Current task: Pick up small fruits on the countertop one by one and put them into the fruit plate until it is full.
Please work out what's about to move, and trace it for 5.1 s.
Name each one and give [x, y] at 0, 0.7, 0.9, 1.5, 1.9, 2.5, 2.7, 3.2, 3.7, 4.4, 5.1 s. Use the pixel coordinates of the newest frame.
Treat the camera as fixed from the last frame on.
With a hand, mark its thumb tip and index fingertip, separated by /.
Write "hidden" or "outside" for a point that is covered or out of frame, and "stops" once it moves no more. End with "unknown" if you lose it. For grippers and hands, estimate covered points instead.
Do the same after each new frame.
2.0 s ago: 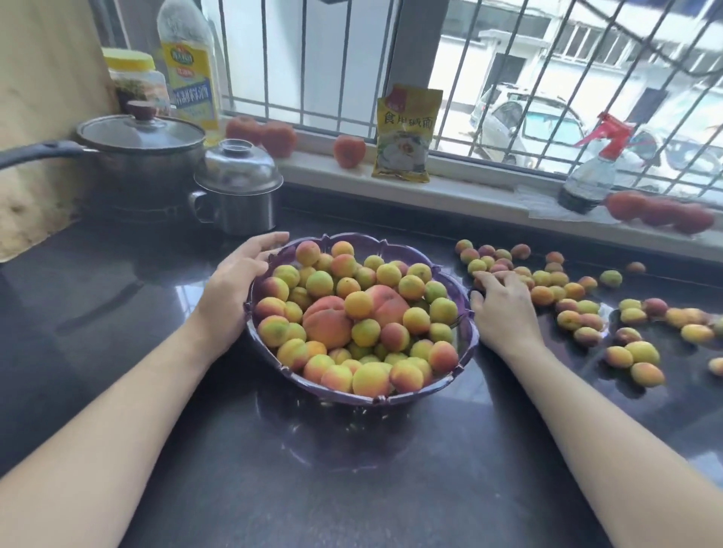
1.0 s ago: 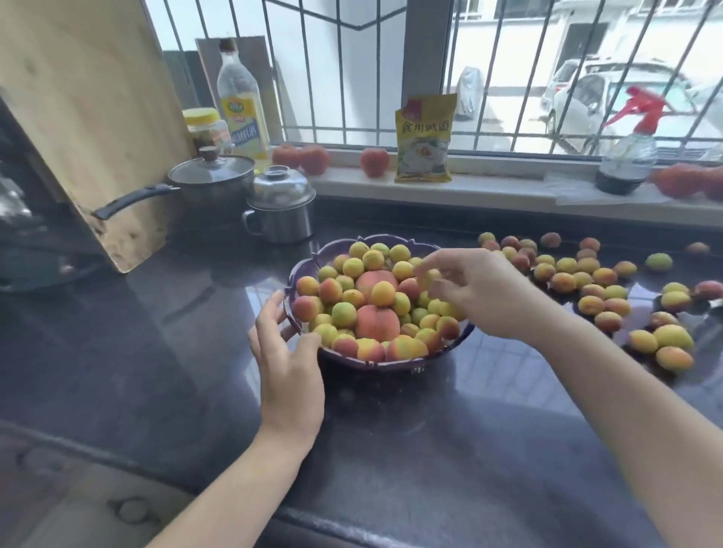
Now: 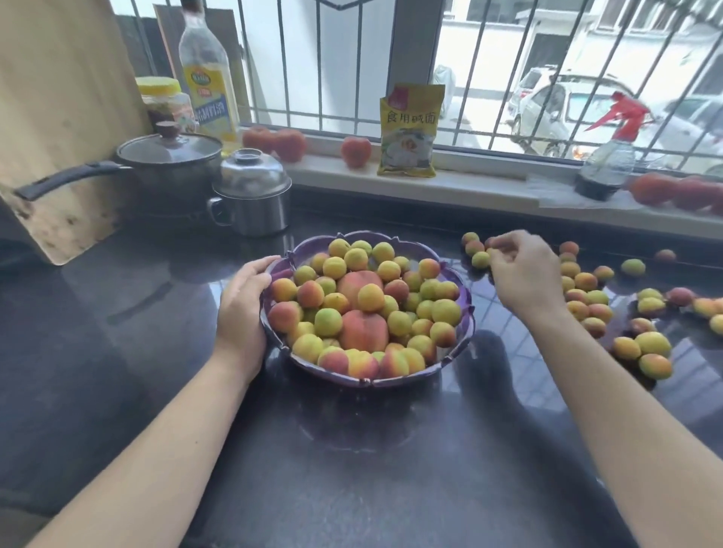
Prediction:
purple fruit bowl: [367, 310] [368, 311] [367, 311] [380, 305] stops
yellow-green apricot: [481, 260] [481, 269] [484, 269] [465, 240] [435, 306] [425, 315] [426, 314] [426, 314] [426, 314] hidden hidden
red-blushed apricot: hidden hidden hidden hidden hidden hidden hidden [498, 266] [494, 270] [434, 284] [429, 312]
left hand: [268, 277]/[283, 263] [267, 279]/[284, 258] [269, 280]/[285, 260] [280, 309]/[288, 285] [284, 306]/[282, 287] [281, 304]/[283, 286] [274, 295]/[283, 283] [273, 298]/[303, 293] [271, 301]/[292, 308] [292, 320]/[285, 269] [282, 299]/[281, 272]
right hand: [493, 250]/[491, 244] [474, 268]/[482, 261] [478, 265]/[488, 255] [463, 247]/[458, 226] [427, 308]/[420, 297] [423, 311]/[423, 302] [493, 234]/[488, 234] [499, 280]/[499, 259] [495, 271]/[498, 261] [422, 288]/[429, 274] [414, 297]/[422, 293]

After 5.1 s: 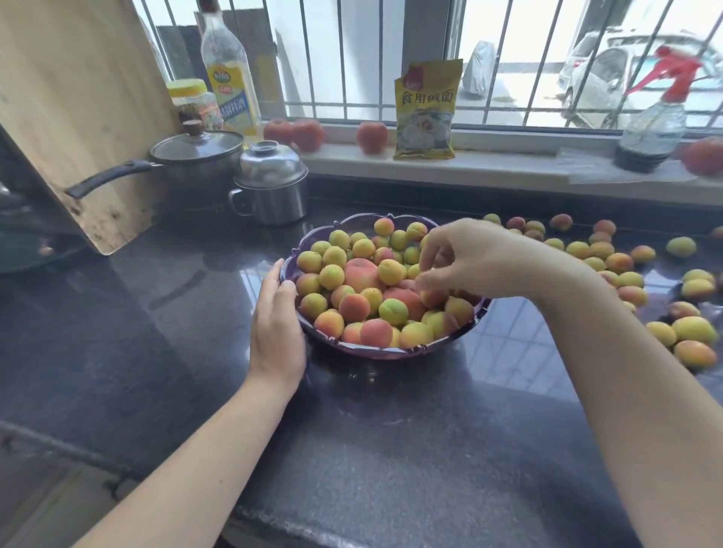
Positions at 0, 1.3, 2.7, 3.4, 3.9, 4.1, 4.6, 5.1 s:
purple fruit bowl: [384, 287] [386, 286] [429, 274] stops
red-blushed apricot: [434, 294] [482, 285] stops
yellow apricot with brown blemish: hidden [528, 243] [440, 273] stops
green and red apricot: hidden hidden hidden hidden [583, 262] [506, 268] [486, 284] [468, 298]
left hand: [285, 280]/[288, 256] [286, 284]/[292, 256] [293, 281]/[299, 254] [341, 270]/[361, 248] [339, 266]/[342, 242] stops
right hand: [412, 277]/[422, 273] [520, 244]/[526, 230] [529, 234]/[523, 238] [617, 306]/[635, 314] [574, 272]/[573, 246] [493, 275]/[496, 261] [450, 281]/[473, 289] [599, 315]/[590, 308]

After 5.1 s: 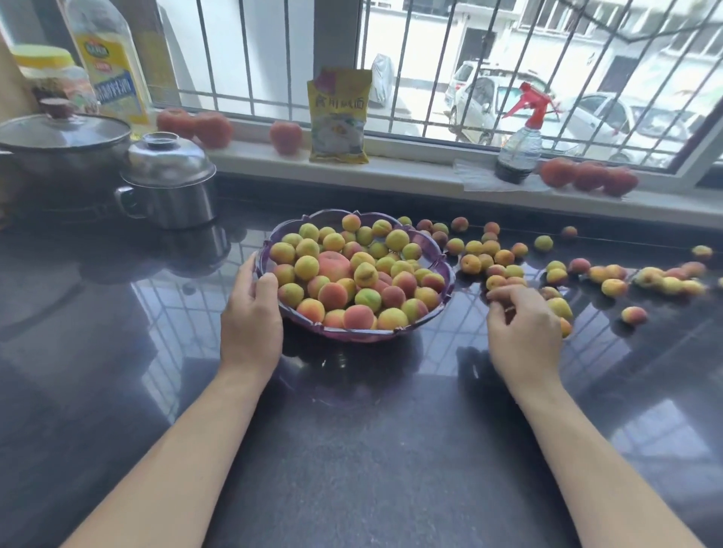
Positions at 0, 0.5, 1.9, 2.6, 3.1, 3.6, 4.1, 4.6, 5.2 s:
yellow-orange apricot: [534, 312] [533, 310] [378, 241] [395, 241] stops
orange-pink apricot: [563, 328] [563, 328] [563, 328] [563, 328] [543, 316] [523, 304] [503, 293] [411, 181] [403, 197]
left hand: [263, 274]/[264, 250] [265, 275]/[275, 257] [263, 272]/[273, 251] [265, 272]/[271, 251] [266, 273]/[279, 259] [265, 273]/[278, 261] [262, 273]/[278, 261] [262, 272]/[278, 261] [253, 255]/[272, 273]
right hand: [496, 302]/[489, 297] [533, 313]/[534, 295] [372, 233]/[378, 227] [396, 222]/[392, 225] [520, 298]/[522, 289] [529, 326]/[535, 310] [495, 287]/[502, 274] [401, 178]/[392, 165] [390, 203]/[387, 194]

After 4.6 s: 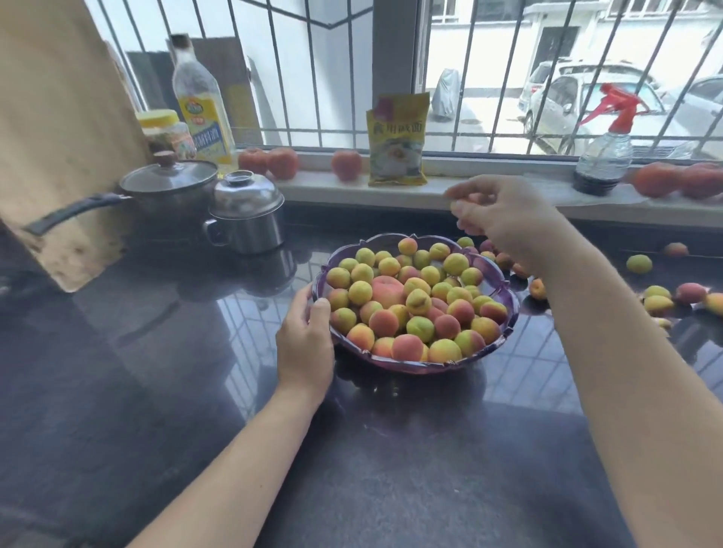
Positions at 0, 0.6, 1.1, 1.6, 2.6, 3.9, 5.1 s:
orange-pink apricot: [467, 207] [458, 222] [451, 225] [425, 254] [418, 257] stops
small golden apricot: [575, 314] [575, 314] [575, 314] [575, 314] [570, 306] [510, 215] [450, 271]
left hand: [319, 298]/[334, 286] [311, 281]/[329, 297] [312, 269]/[332, 292] [316, 273]/[332, 293] [317, 288]/[337, 301] [318, 289]/[337, 295] [317, 289]/[336, 302]
right hand: [457, 203]/[447, 190] [446, 228]/[443, 218] [448, 223]/[437, 215] [418, 248]/[416, 236] [575, 322]/[557, 307] [503, 224]/[502, 203] [543, 239]/[529, 238]

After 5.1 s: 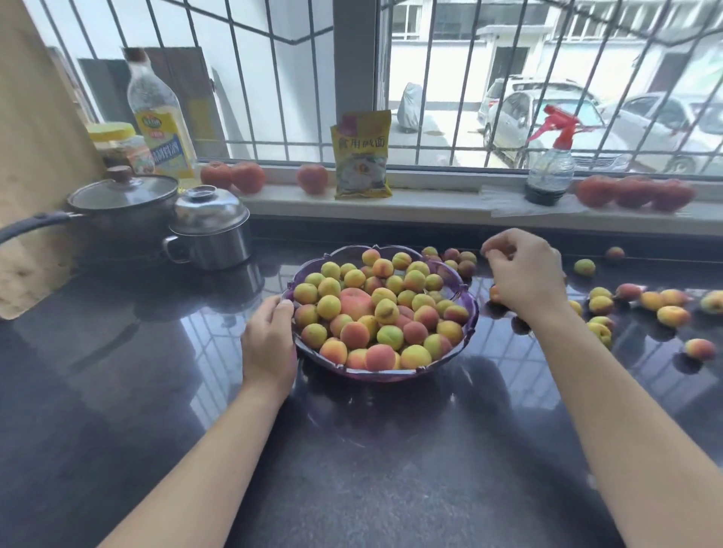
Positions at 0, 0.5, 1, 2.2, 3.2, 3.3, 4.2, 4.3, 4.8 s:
purple fruit bowl: [382, 313] [382, 313] [382, 313] [382, 313] [331, 304] [328, 303] [337, 305] stops
small orange apricot: hidden [527, 312] [511, 318] [431, 286] [396, 272] stops
yellow-green apricot: [429, 253] [429, 253] [429, 253] [429, 253] [429, 253] [429, 253] [419, 237] [418, 237] [423, 250]
left hand: [283, 304]/[303, 316] [282, 304]/[300, 318] [283, 302]/[298, 315] [283, 304]/[301, 307] [243, 301]/[251, 286] [240, 303]/[246, 289] [245, 308]/[251, 284] stops
right hand: [496, 248]/[484, 247] [524, 313]/[525, 296] [506, 323]/[507, 306] [434, 280]/[432, 275] [425, 261]/[413, 281] [430, 251]/[423, 259] [415, 240]/[410, 228] [414, 236]/[412, 225] [416, 251]/[406, 255]

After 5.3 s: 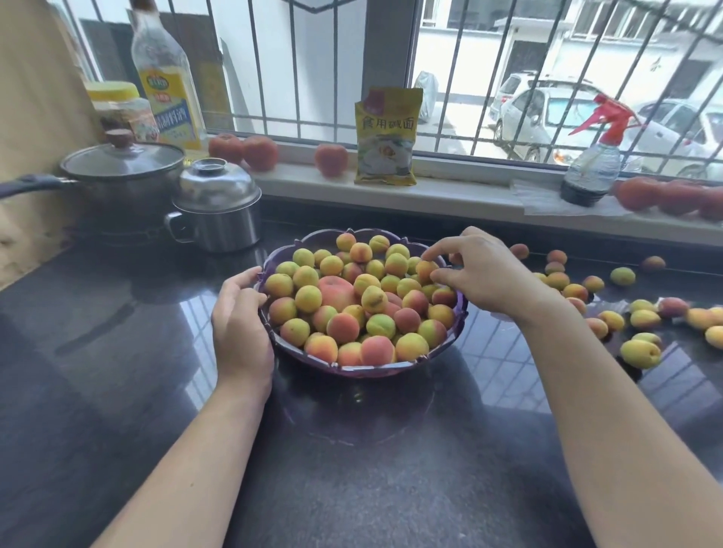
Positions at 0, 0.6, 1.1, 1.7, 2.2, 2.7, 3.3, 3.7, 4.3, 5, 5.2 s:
yellow-green apricot: [443, 262] [421, 271] stops
red and green apricot: hidden hidden hidden [476, 236] [405, 260] [392, 281] stops
small yellow-red apricot: hidden hidden hidden hidden hidden hidden [477, 267] [475, 272] [473, 281] [435, 269] [430, 281]
right hand: [428, 268]/[420, 258] [425, 267]/[416, 244] [416, 265]/[423, 259] [443, 236]/[446, 233] [400, 273]/[391, 245] [386, 275]/[384, 266] [508, 254]/[493, 247] [464, 267]/[469, 257] [467, 277]/[460, 274] [430, 273]/[414, 266] [423, 284]/[416, 273]

